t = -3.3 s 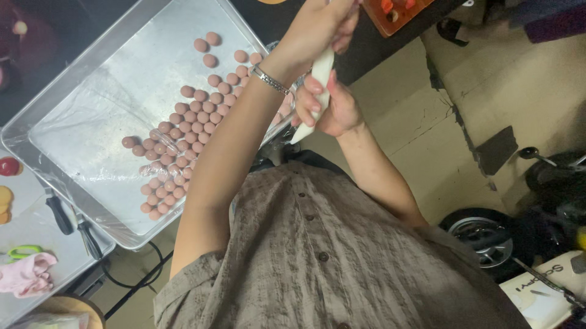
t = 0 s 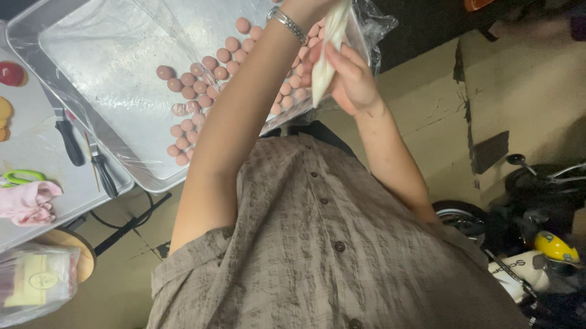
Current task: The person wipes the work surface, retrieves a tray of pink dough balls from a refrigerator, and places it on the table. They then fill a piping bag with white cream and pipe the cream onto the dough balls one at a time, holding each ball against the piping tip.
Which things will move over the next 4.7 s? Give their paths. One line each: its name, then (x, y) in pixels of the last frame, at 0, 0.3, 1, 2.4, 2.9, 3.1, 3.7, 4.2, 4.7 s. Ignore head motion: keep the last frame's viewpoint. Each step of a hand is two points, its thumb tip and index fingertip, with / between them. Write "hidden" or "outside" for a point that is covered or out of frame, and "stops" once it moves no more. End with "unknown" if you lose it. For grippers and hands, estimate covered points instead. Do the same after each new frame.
piping bag of white cream: (330, 46) (356, 66) (486, 128) (448, 99) (454, 99) (471, 53) (479, 14) (557, 13) (585, 6)
pink dough ball: outside outside outside outside outside outside outside (427, 45) (457, 42)
right hand: (333, 46)/(319, 54) (357, 35)/(352, 55) (576, 108)/(532, 133) (518, 57)/(479, 95) (491, 64)/(467, 102) (504, 17)/(474, 54) outside/(483, 18) outside/(582, 18) outside

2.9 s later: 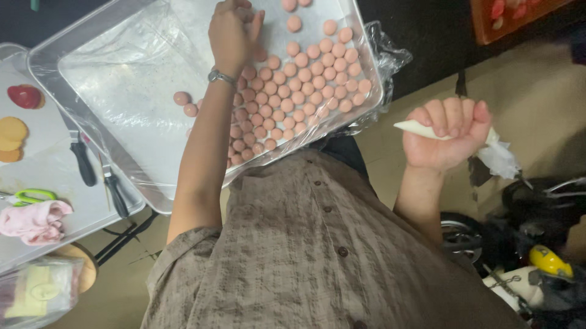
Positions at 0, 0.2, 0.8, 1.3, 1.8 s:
piping bag of white cream: (451, 133) (467, 91) (476, 55) (546, 71) (571, 70)
pink dough ball: (289, 4) (289, 4) (334, 26) (423, 94) (450, 99)
left hand: (261, 19)/(256, 12) (273, 21)/outside (328, 40)/(329, 23) (424, 116)/(418, 80) (452, 117)/(451, 84)
right hand: (486, 102)/(462, 137) (499, 60)/(470, 92) (506, 11)/(480, 60) outside/(569, 79) outside

